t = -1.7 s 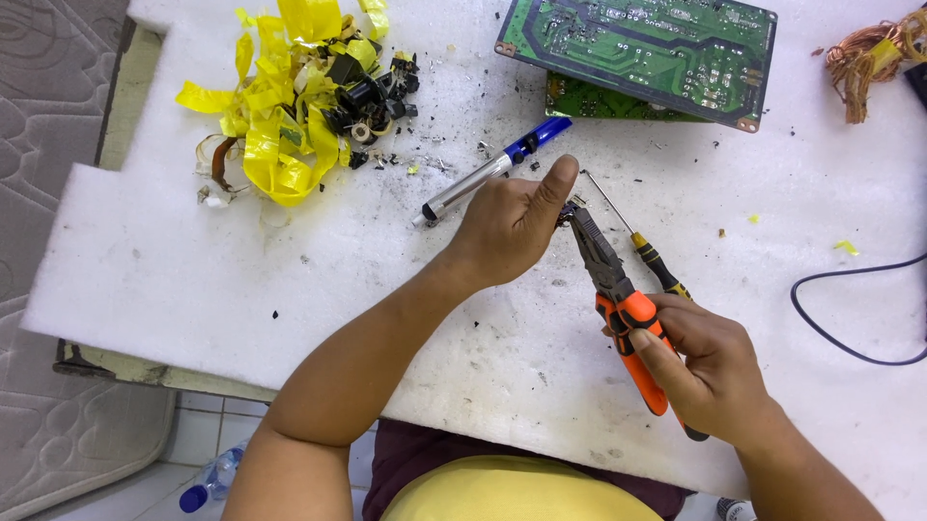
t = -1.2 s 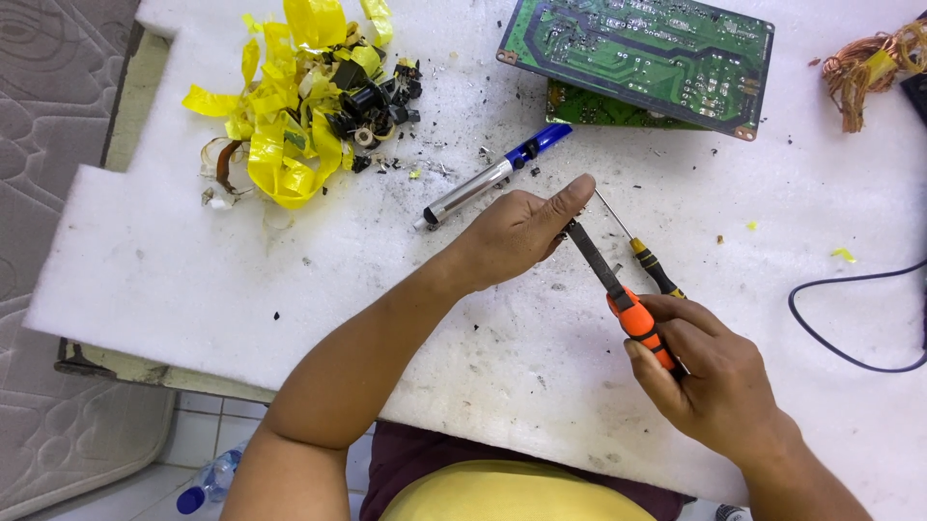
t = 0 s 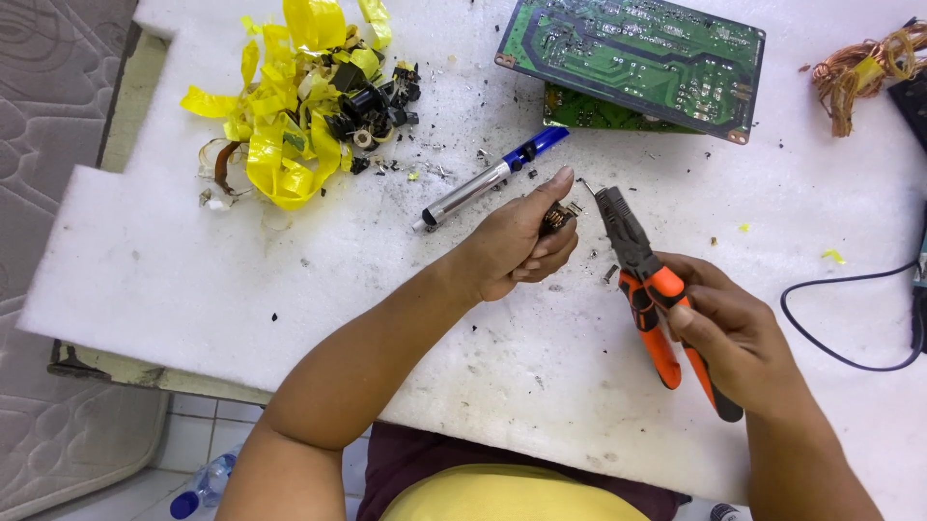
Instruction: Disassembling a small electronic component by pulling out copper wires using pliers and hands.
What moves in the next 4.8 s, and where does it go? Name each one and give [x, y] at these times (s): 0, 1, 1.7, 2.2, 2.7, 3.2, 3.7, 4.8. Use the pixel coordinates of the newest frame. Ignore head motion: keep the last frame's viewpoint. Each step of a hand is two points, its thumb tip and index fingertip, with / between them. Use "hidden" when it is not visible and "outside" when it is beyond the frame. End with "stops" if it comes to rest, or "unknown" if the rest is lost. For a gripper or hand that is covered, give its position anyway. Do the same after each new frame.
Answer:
orange-handled pliers: [652, 284] [695, 241] [757, 214] stops
small black coil component: [558, 219] [579, 217] [594, 233] [600, 223] [593, 226] [592, 211] [586, 199] hidden
left hand: [569, 174]/[535, 252] [575, 206]/[588, 190] [593, 227]/[591, 210] [601, 245]/[603, 204] [592, 236]/[604, 214] [586, 210]/[588, 175] [577, 200]/[591, 188] [583, 226]/[600, 212]
right hand: [676, 309]/[678, 342] [694, 240]/[723, 285] [600, 243]/[598, 221] [612, 233]/[609, 231] [607, 238]/[603, 244] [610, 239]/[611, 242] [604, 244]/[610, 249] [658, 224]/[658, 236]

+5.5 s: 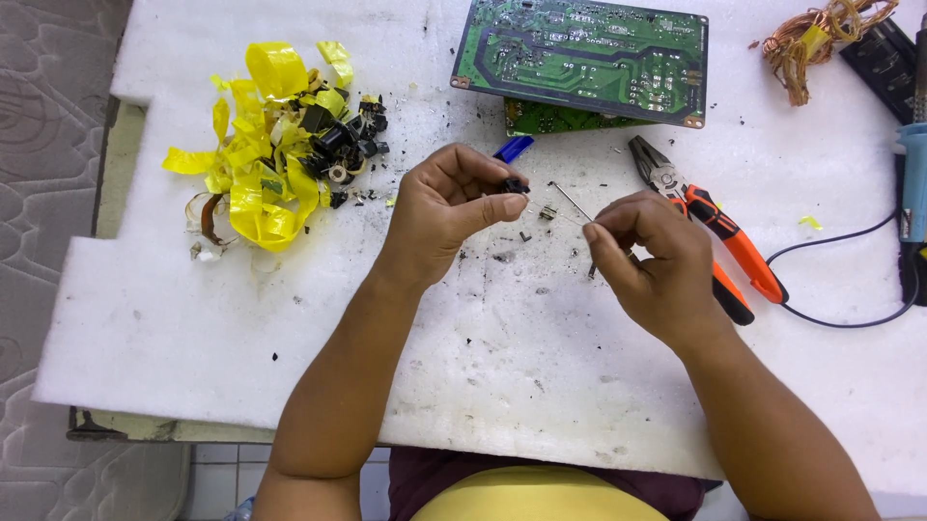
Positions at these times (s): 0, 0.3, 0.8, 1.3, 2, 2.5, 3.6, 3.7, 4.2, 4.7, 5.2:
small black coil component: [514, 188] [480, 168] [420, 132] [468, 157] [479, 156] [515, 176] [543, 188] [542, 189] [569, 228] [532, 184] [556, 205]
silver and blue desoldering pump: [510, 151] [510, 151] [533, 195] [653, 210] [712, 201] [689, 167] stops
black and yellow screwdriver: [578, 208] [578, 208] [578, 208] [578, 208] [578, 208] [608, 244] [707, 218] stops
thin copper wire strand: hidden hidden [440, 193] [475, 191] [483, 177] hidden hidden hidden [595, 196] [566, 217] [583, 213]
left hand: [522, 203]/[504, 177] [481, 160]/[476, 135] [406, 138]/[418, 104] [457, 163]/[472, 134] [470, 159]/[480, 135] [516, 179]/[521, 159] [535, 200]/[545, 172] [533, 197]/[537, 170] [560, 233]/[568, 212] [515, 186]/[527, 179] [552, 214]/[552, 201]
right hand: [593, 225]/[596, 236] [542, 209]/[527, 203] [441, 202]/[441, 195] [659, 228]/[685, 215] [691, 207]/[733, 214] [603, 251]/[641, 248] [556, 239]/[567, 241] [560, 232]/[559, 225] [614, 181]/[610, 175] [591, 221]/[580, 222] [613, 230]/[605, 218]

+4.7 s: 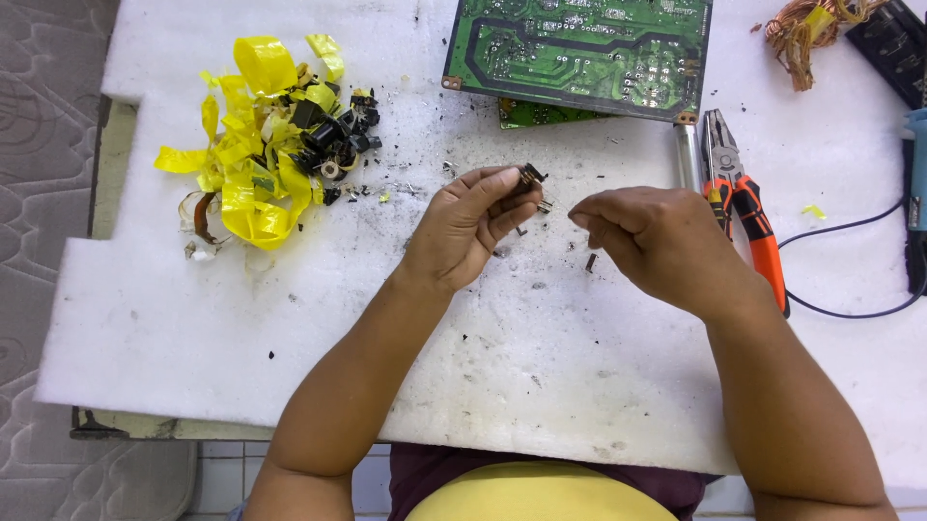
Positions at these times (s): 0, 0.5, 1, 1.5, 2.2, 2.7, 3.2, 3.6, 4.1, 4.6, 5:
small black coil component: [527, 178] [552, 200] [542, 191] [553, 192] [556, 219] [535, 184] [553, 214] [559, 211] [555, 204] [553, 195] [539, 186]
thin copper wire strand: [562, 211] [578, 208] [588, 196] [581, 198] [570, 202] [563, 213] [575, 202] [573, 204] [570, 207] [567, 210] [566, 217]
left hand: [510, 180]/[522, 173] [548, 208]/[548, 195] [528, 194]/[538, 174] [549, 210]/[551, 178] [546, 232]/[558, 202] [526, 202]/[530, 173] [546, 222]/[556, 197] [551, 225]/[559, 198] [539, 214]/[552, 197] [547, 211]/[544, 184] [534, 203]/[533, 174]
right hand: [587, 215]/[576, 216] [609, 225]/[600, 212] [623, 196]/[617, 168] [573, 201]/[576, 190] [583, 193]/[582, 189] [579, 213]/[573, 213] [644, 149]/[632, 133] [577, 200]/[572, 193] [580, 197]/[567, 196] [580, 208]/[571, 208] [592, 241]/[578, 235]

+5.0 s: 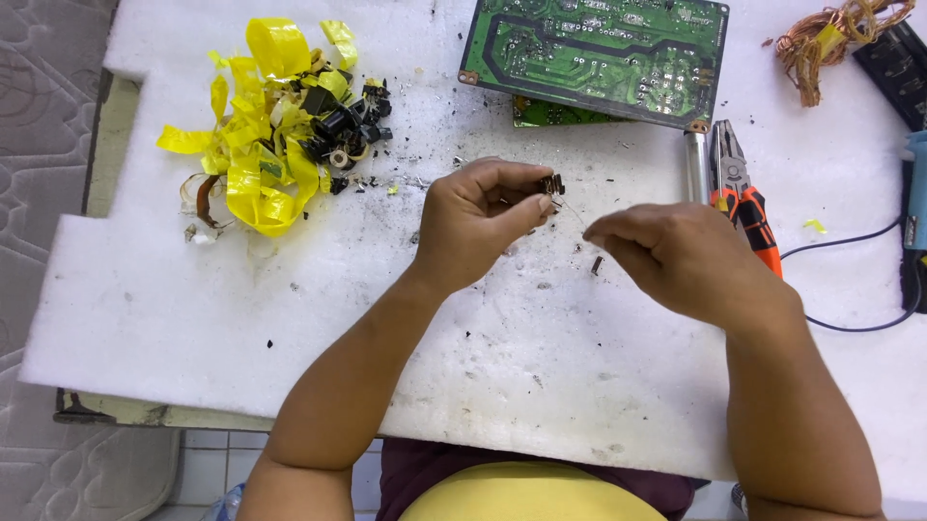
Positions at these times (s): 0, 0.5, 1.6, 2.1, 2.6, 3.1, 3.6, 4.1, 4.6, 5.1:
small black coil component: [553, 185] [554, 187] [571, 207] [566, 198] [582, 226] [582, 233] [575, 220] [563, 195] [569, 205] [570, 223]
thin copper wire strand: [577, 219] [568, 209] [615, 224] [609, 209] [604, 196] [628, 199] hidden hidden hidden [605, 196]
left hand: [547, 202]/[548, 173] [549, 203]/[551, 177] [563, 221]/[569, 197] [556, 210]/[560, 186] [569, 236]/[578, 211] [573, 244]/[585, 220] [565, 227]/[575, 207] [554, 206]/[557, 184] [556, 220]/[565, 195] [559, 234]/[571, 209]
right hand: [602, 243]/[587, 237] [582, 222]/[592, 221] [599, 234]/[608, 172] [582, 216]/[579, 205] [624, 177]/[620, 175] [662, 177]/[660, 175] [593, 225]/[581, 191] [572, 229]/[571, 227] [588, 220]/[575, 220] [640, 185]/[630, 184]

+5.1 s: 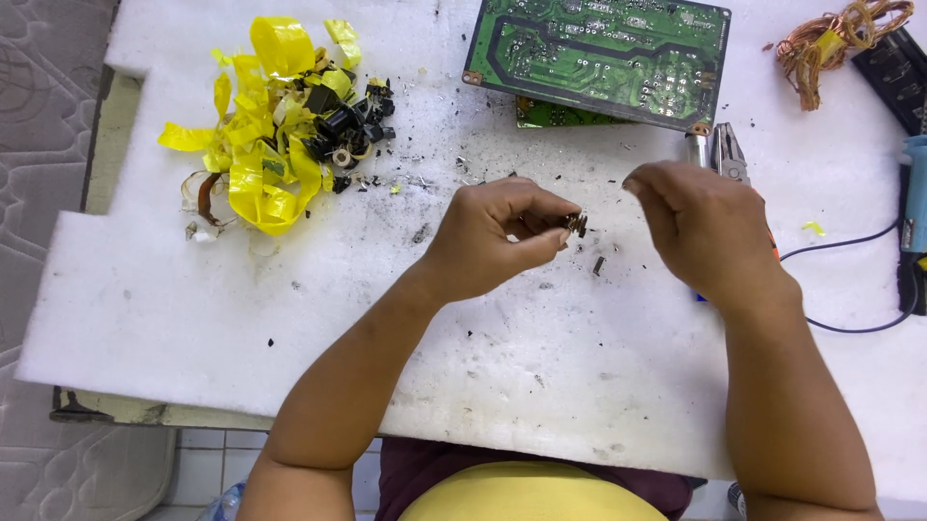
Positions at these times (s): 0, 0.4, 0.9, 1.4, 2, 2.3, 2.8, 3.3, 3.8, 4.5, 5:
small black coil component: [575, 224] [574, 213] [573, 213] [562, 200] [556, 194] [566, 207] [564, 219] [561, 201] [577, 232] [550, 180] [568, 233]
thin copper wire strand: [608, 198] hidden hidden hidden [585, 235] [610, 214] [612, 245] [615, 275] [617, 302] [676, 390] [607, 334]
left hand: [564, 236]/[576, 211] [566, 226]/[571, 203] [563, 221]/[569, 201] [553, 210]/[559, 187] [552, 205]/[548, 191] [561, 217]/[559, 204] [558, 230]/[561, 217] [550, 218]/[553, 193] [561, 245]/[572, 221] [547, 194]/[543, 177] [554, 240]/[566, 227]
right hand: [644, 188]/[634, 187] [589, 216]/[573, 177] [597, 218]/[595, 218] [571, 243]/[571, 248] [577, 258]/[580, 252] [633, 223]/[643, 230] [580, 216]/[577, 208] [572, 232]/[569, 229] [597, 189]/[590, 190] [598, 233]/[596, 226] [603, 210]/[602, 200]

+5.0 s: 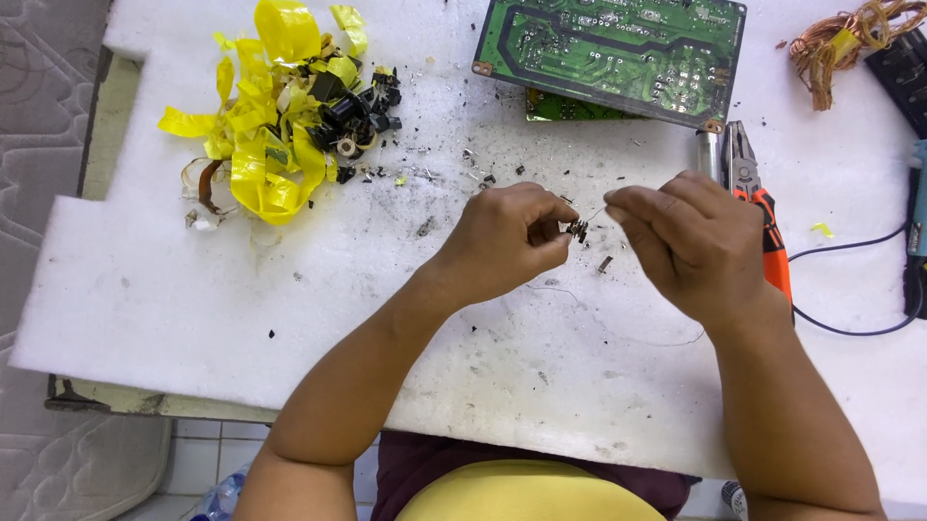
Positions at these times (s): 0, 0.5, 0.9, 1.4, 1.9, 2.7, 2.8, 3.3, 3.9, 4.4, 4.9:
small black coil component: [577, 230] [574, 209] [588, 216] [583, 214] [579, 205] [582, 223] [579, 221] [583, 219] [581, 218] [560, 190] [596, 239]
thin copper wire strand: [616, 333] [603, 344] [599, 280] [586, 411] [597, 208] [639, 197] [654, 324] [685, 422] [714, 398] [745, 407] [636, 193]
left hand: [562, 236]/[574, 223] [571, 222]/[565, 209] [581, 233]/[582, 211] [572, 222]/[587, 198] [569, 217]/[575, 193] [573, 233]/[584, 212] [572, 233]/[583, 213] [580, 220]/[584, 209] [582, 227]/[573, 214] [558, 192]/[557, 164] [590, 245]/[601, 218]
right hand: [614, 207]/[614, 197] [592, 270]/[592, 257] [666, 180]/[669, 175] [603, 215]/[598, 200] [611, 215]/[605, 218] [680, 182]/[682, 184] [676, 156]/[671, 150] [597, 217]/[596, 207] [600, 224]/[595, 214] [563, 240]/[554, 237] [669, 162]/[659, 165]

